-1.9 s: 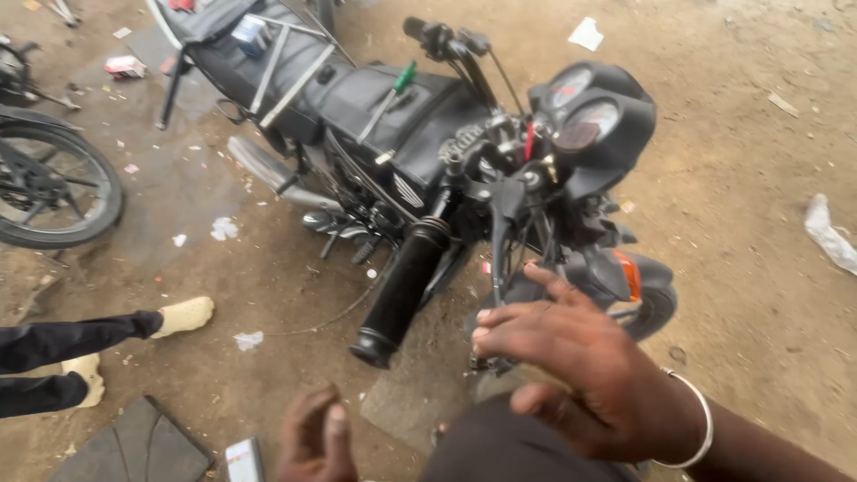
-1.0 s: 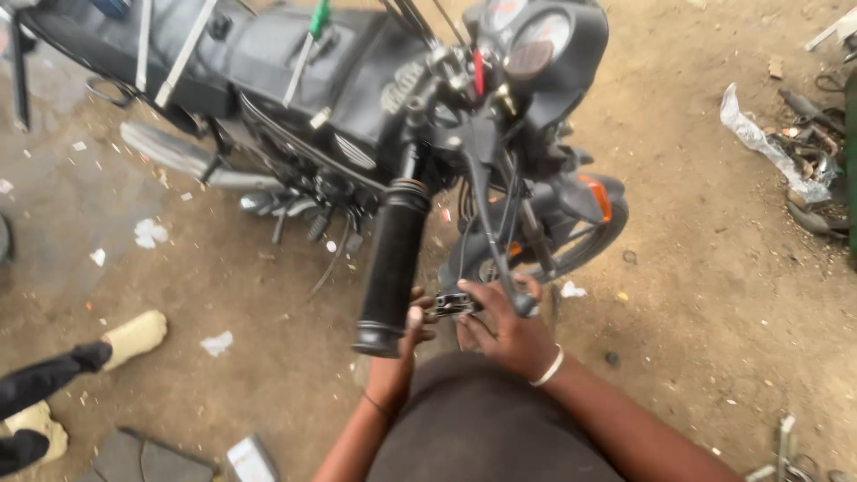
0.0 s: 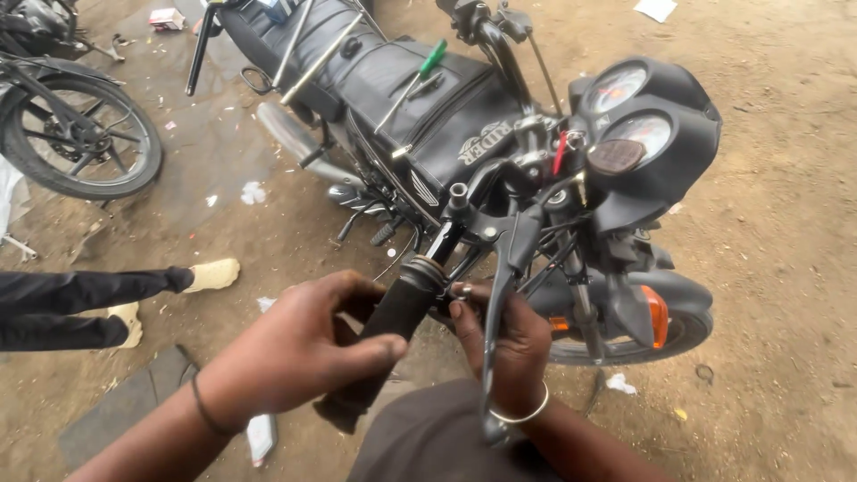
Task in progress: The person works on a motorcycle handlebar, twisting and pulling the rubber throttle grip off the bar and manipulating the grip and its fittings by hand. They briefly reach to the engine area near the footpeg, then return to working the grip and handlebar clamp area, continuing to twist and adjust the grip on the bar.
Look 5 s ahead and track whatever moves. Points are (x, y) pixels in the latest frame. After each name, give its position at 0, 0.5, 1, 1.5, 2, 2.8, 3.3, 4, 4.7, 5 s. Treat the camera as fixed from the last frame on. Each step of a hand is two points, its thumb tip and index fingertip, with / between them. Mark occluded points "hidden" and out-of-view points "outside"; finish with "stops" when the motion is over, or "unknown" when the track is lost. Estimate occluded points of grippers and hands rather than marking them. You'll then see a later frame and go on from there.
black throttle switch housing with cable: (449, 297) (441, 298) (436, 298) (443, 285) (442, 287) (444, 286) (423, 253) (425, 232) (400, 218) (408, 221)
left hand: (405, 347)/(384, 305) (398, 343)/(385, 287) (378, 325)/(390, 304) (388, 317)/(395, 290) (366, 304)/(410, 308) (364, 287)/(386, 284) (390, 292)/(384, 315) (391, 244)/(408, 230) (387, 230)/(397, 212) (394, 236)/(404, 215)
right hand: (457, 304)/(462, 288) (460, 301)/(467, 284) (434, 297)/(441, 288) (459, 281)/(457, 267) (452, 279)/(453, 265) (453, 287)/(454, 276) (441, 280)/(452, 263) (442, 270)/(455, 254) (414, 307)/(439, 278) (382, 329)/(444, 299)

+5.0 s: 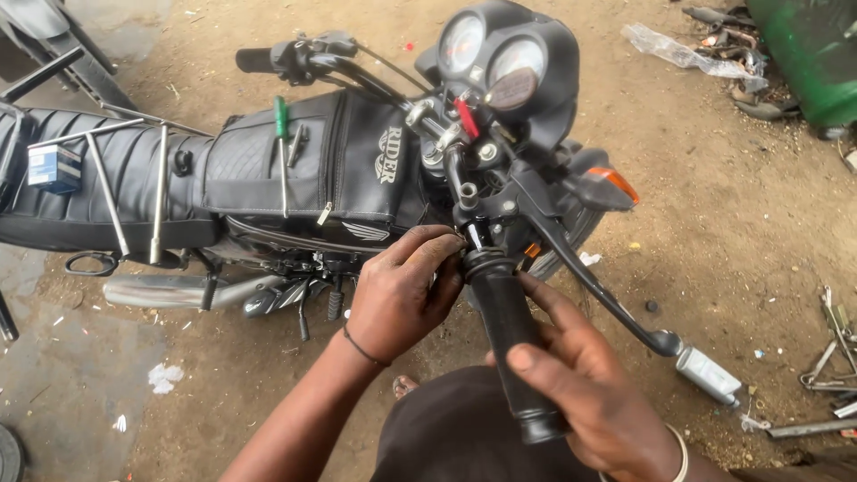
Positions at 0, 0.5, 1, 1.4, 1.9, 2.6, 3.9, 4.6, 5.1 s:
black rubber throttle grip: (513, 341) (519, 328) (512, 329) (507, 325) (506, 319) (504, 327) (504, 327) (505, 322) (504, 331)
black throttle switch housing with cable: (463, 244) (460, 241) (457, 252) (453, 251) (450, 256) (450, 266) (448, 270) (452, 264) (445, 269)
left hand: (458, 267)/(460, 240) (454, 271)/(454, 247) (446, 265)/(443, 249) (437, 264)/(436, 250) (439, 270)/(447, 237) (441, 264)/(428, 247) (439, 258)/(447, 243) (450, 260)/(453, 239) (467, 287)/(436, 224)
right hand: (525, 351)/(519, 291) (508, 345)/(529, 268) (496, 343)/(518, 269) (502, 330)/(510, 265) (505, 317)/(505, 258) (490, 334)/(510, 261) (488, 334)/(509, 261) (493, 326)/(508, 256) (511, 329)/(507, 261)

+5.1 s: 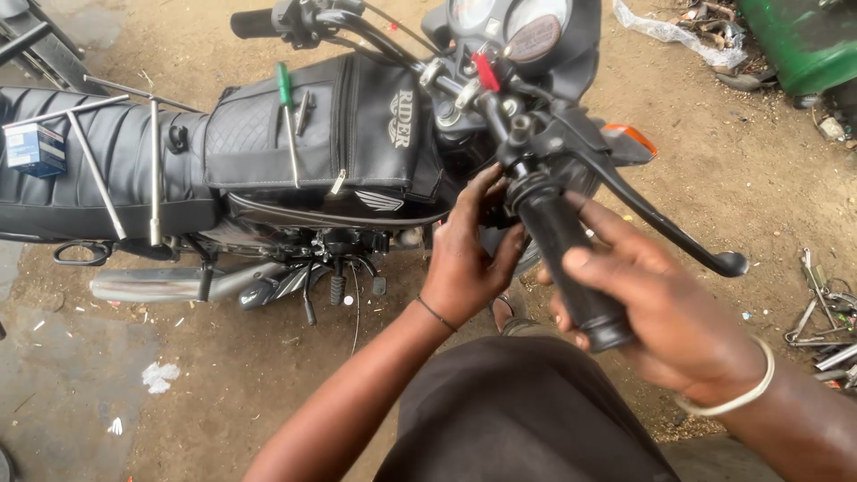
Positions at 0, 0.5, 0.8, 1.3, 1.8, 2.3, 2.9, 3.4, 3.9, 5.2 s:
black rubber throttle grip: (569, 261) (573, 267) (562, 272) (574, 287) (586, 280) (552, 252) (562, 273) (578, 288) (568, 285) (605, 290)
black throttle switch housing with cable: (501, 209) (506, 207) (509, 206) (529, 208) (529, 212) (522, 215) (525, 211) (518, 219) (524, 217) (530, 222)
left hand: (522, 228)/(493, 162) (527, 239)/(491, 161) (574, 235)/(501, 173) (573, 247)/(500, 177) (614, 239)/(556, 251) (582, 249)/(500, 243) (589, 247)/(539, 282) (598, 253)/(574, 273) (595, 256)/(536, 258) (619, 272)/(545, 247)
right hand: (584, 253)/(561, 198) (599, 254)/(563, 206) (595, 269)/(562, 213) (554, 236)/(538, 211) (569, 222)/(558, 217) (568, 219)/(552, 214) (572, 207)/(557, 221) (559, 223)/(551, 225) (570, 227)/(555, 211) (536, 249)/(537, 225)

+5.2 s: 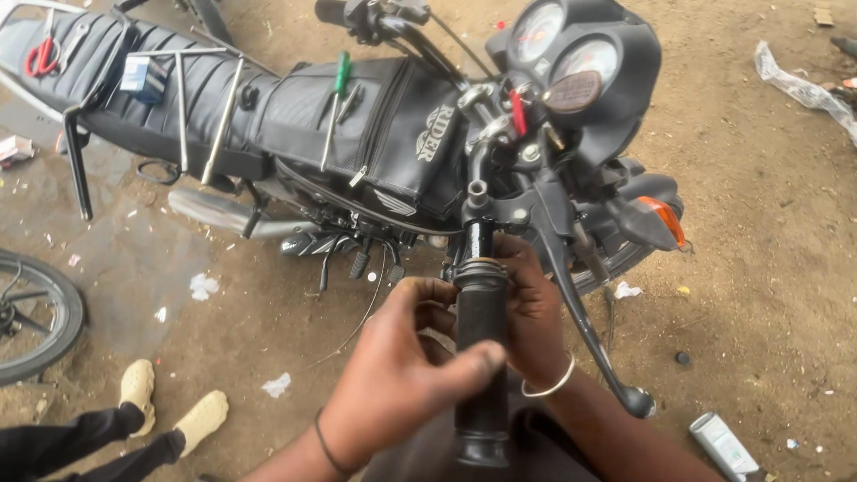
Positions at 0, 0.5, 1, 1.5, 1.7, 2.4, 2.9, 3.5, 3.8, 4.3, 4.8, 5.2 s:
black rubber throttle grip: (482, 361) (466, 372) (468, 372) (467, 376) (464, 394) (463, 382) (467, 380) (473, 377) (472, 372) (472, 373) (481, 362) (479, 359)
black throttle switch housing with cable: (471, 265) (500, 293) (516, 292) (517, 293) (511, 288) (506, 298) (507, 297) (507, 300) (498, 301) (498, 296) stops
left hand: (493, 352)/(454, 298) (451, 354)/(459, 311) (497, 357)/(452, 318) (487, 351)/(463, 339) (489, 381)/(457, 354) (441, 340)/(487, 347) (462, 331)/(451, 327) (458, 348)/(458, 319) (462, 343)/(448, 320) (529, 379)/(434, 314) (513, 372)/(445, 294) (517, 370)/(447, 294)
right hand: (469, 293)/(475, 270) (500, 289)/(501, 281) (502, 292)/(508, 280) (513, 294)/(511, 285) (507, 285)/(505, 277) (502, 303)/(506, 288) (509, 300)/(510, 289) (505, 308)/(502, 291) (502, 304)/(489, 291) (503, 303)/(494, 279) (518, 294)/(522, 277) (506, 284)/(497, 270)

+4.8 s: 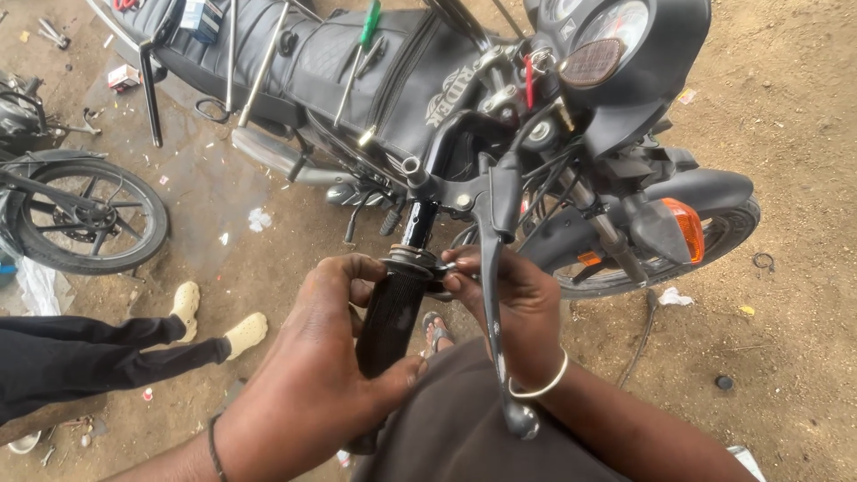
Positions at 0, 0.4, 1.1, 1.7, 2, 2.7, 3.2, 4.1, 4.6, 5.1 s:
black rubber throttle grip: (384, 345) (381, 344) (380, 347) (394, 347) (393, 344) (396, 350) (390, 350) (393, 344) (399, 351) (415, 344)
black throttle switch housing with cable: (437, 278) (432, 278) (437, 282) (439, 272) (426, 252) (418, 248) (419, 250) (425, 241) (428, 243) (435, 240)
left hand: (413, 362)/(369, 270) (413, 362)/(374, 270) (409, 359)/(368, 284) (398, 340)/(384, 280) (379, 327)/(394, 286) (417, 318)/(414, 320) (363, 300)/(430, 294) (366, 348)/(426, 324) (358, 332)/(428, 313) (423, 339)/(429, 314)
right hand: (457, 282)/(463, 265) (445, 270)/(439, 254) (446, 265)/(440, 251) (454, 280)/(462, 243) (439, 280)/(456, 231) (433, 280)/(437, 241) (432, 278)/(435, 252) (433, 275)/(442, 248) (441, 276)/(446, 247) (452, 280)/(445, 253)

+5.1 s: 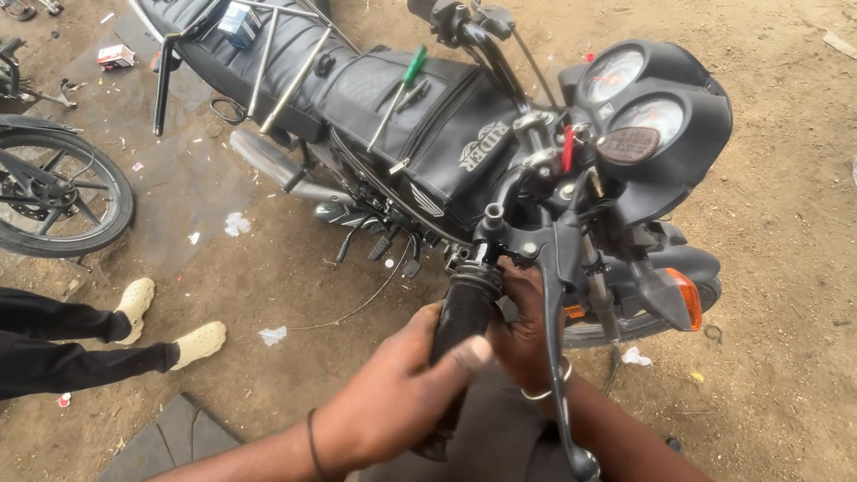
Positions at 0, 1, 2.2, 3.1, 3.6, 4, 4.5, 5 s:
black rubber throttle grip: (454, 355) (454, 356) (454, 346) (442, 337) (445, 337) (440, 344) (446, 340) (445, 333)
black throttle switch housing with cable: (471, 262) (467, 264) (451, 247) (442, 219) (446, 213) (439, 208) stops
left hand: (482, 347)/(472, 328) (444, 257)/(448, 247) (443, 247)/(448, 231) (427, 236)/(442, 215) (429, 224)/(435, 213) (414, 237)/(436, 215) (428, 216)/(438, 211) (429, 224)/(436, 217)
right hand: (480, 302)/(481, 276) (481, 370)/(518, 304) (405, 391)/(486, 351) (390, 364)/(461, 332) (393, 363)/(464, 336) (393, 367)/(462, 341) (395, 361)/(471, 344) (404, 358)/(470, 338)

